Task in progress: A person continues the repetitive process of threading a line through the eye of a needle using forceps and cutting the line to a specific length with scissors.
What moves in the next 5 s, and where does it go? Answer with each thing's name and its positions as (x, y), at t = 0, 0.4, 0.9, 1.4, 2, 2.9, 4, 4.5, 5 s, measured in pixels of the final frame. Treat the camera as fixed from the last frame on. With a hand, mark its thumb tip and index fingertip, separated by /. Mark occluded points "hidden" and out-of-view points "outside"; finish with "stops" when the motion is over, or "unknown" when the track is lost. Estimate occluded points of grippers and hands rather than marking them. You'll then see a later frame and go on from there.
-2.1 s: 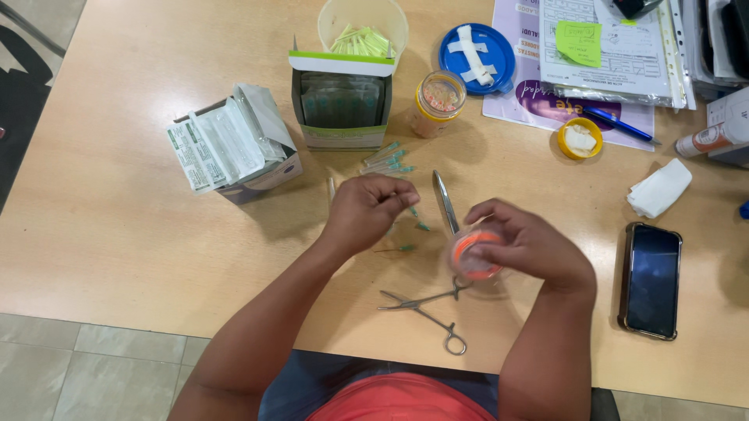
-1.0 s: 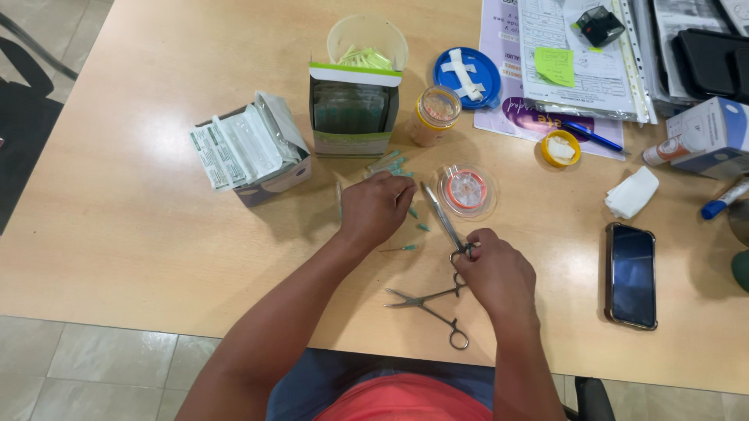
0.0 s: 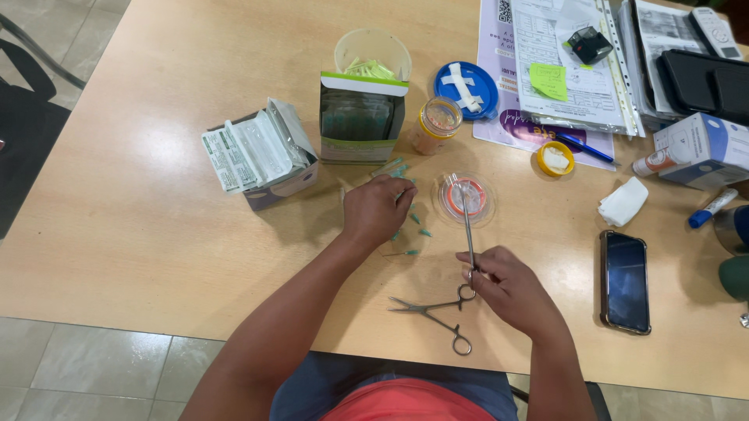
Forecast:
steel scissors: (468, 232) (462, 245) (453, 226) (467, 232) (462, 233) (452, 243) stops
needle with teal hub: (407, 253) (407, 253) (407, 253) (407, 253) (407, 253) hidden hidden hidden (425, 204)
left hand: (413, 190)/(411, 185) (413, 190)/(412, 186) (411, 182)/(410, 178) (423, 180)/(424, 177) (429, 190)/(427, 188) (463, 212)/(460, 210) (404, 259)/(404, 258) (408, 255)/(412, 245) (426, 210)/(422, 207)
right hand: (466, 272)/(459, 255) (471, 258)/(458, 274) (444, 244)/(442, 246) (490, 261)/(486, 248) (496, 259)/(481, 247) (469, 205)/(468, 203) (479, 199)/(481, 196) (474, 204)/(473, 201) (457, 208)/(459, 207)

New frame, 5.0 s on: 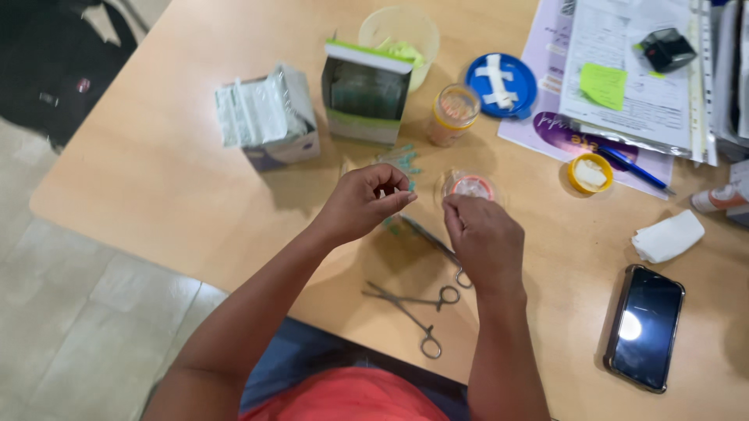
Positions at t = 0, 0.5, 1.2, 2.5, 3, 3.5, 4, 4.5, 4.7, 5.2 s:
needle with teal hub: (411, 191) (437, 194) (427, 187) (419, 177) (423, 180) stops
left hand: (410, 197)/(408, 193) (438, 200)/(446, 182) (432, 193)/(431, 193) (424, 183)/(430, 178) (427, 186)/(433, 182) stops
right hand: (446, 202)/(449, 202) (442, 203)/(440, 200) (422, 214)/(450, 184) (447, 219)/(450, 217) (445, 220)/(448, 218) (442, 217)/(448, 216) (444, 221)/(449, 223) stops

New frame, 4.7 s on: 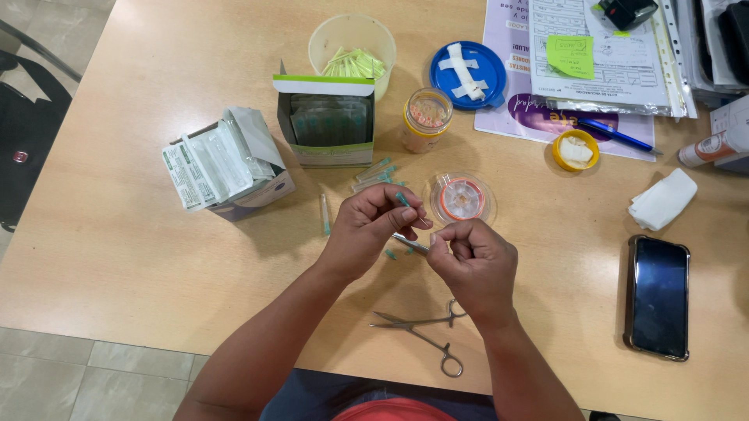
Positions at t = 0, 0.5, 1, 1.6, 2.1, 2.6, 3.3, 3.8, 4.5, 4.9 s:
needle with teal hub: (405, 202) (404, 203) (405, 204) (405, 203) (405, 202) (398, 194) (394, 191) (403, 197) (412, 206) (420, 219)
left hand: (416, 209)/(417, 202) (414, 209)/(417, 204) (415, 211)/(418, 204) (414, 211)/(417, 203) (414, 210)/(418, 202) (408, 202)/(410, 193) (404, 198)/(406, 190) (413, 204)/(413, 195) (421, 211)/(424, 203) (437, 244)/(441, 242)
right hand: (432, 236)/(440, 239) (433, 236)/(439, 238) (433, 235)/(439, 237) (433, 236)/(439, 238) (431, 232)/(438, 233) (438, 233)/(446, 219) (433, 237)/(450, 210) (419, 248)/(442, 209) (422, 244)/(439, 214) (426, 231)/(431, 210)

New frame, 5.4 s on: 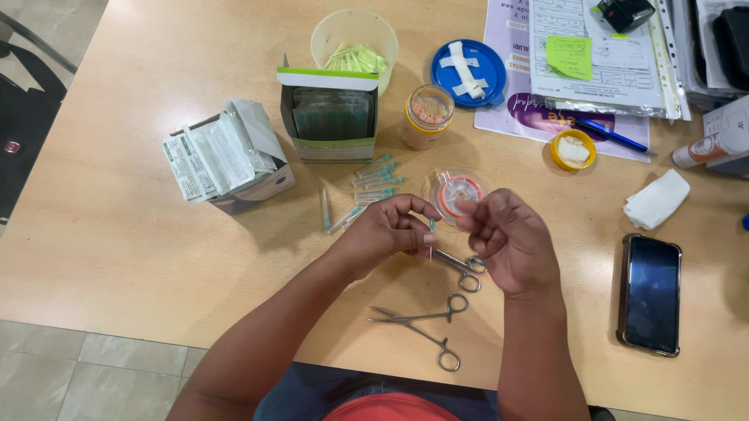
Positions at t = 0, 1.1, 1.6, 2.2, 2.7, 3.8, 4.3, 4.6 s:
needle with teal hub: (432, 232) (433, 235) (433, 231) (433, 231) (431, 231) (431, 230) (415, 206) (403, 193)
left hand: (435, 242)/(435, 218) (436, 244)/(438, 222) (433, 242)/(438, 222) (432, 241)/(437, 221) (433, 239)/(438, 220) (432, 239)/(436, 219) (414, 209)/(417, 192) (404, 197)/(405, 181)
right hand: (495, 199)/(486, 204) (477, 192)/(478, 195) (445, 213)/(447, 211) (443, 218)/(446, 209) (440, 217)/(444, 198) (450, 205)/(450, 196) (437, 273)/(463, 203) (446, 346)/(455, 277)

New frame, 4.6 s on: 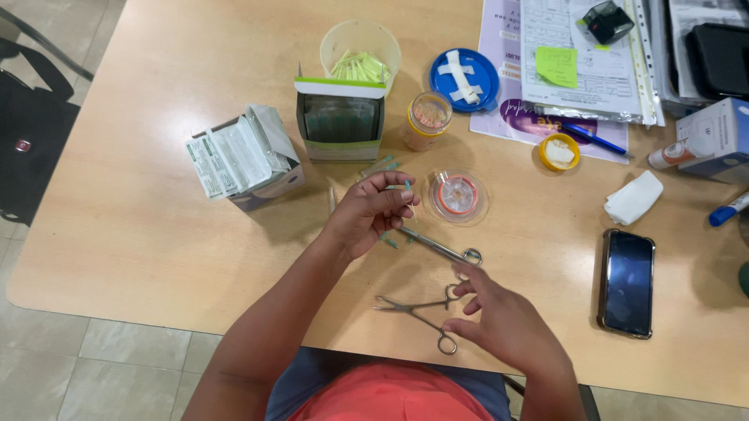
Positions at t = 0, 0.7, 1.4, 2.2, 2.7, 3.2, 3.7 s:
steel forceps: (418, 311) (425, 308) (433, 289) (417, 265) (419, 266) (417, 273) (419, 273)
needle with teal hub: (408, 192) (381, 222) (389, 224) (401, 229) (409, 233) (416, 236) (417, 238)
left hand: (409, 196)/(410, 181) (394, 230)/(380, 219) (397, 230)/(385, 224) (403, 239)/(394, 229) (400, 238)/(405, 232) (403, 240)/(408, 240) (407, 243)/(412, 242)
right hand: (446, 330)/(454, 269) (455, 338)/(450, 307) (418, 343)/(423, 308) (403, 304)/(407, 298) (406, 305)/(410, 299) (406, 313)/(414, 310) (407, 316)/(415, 313)

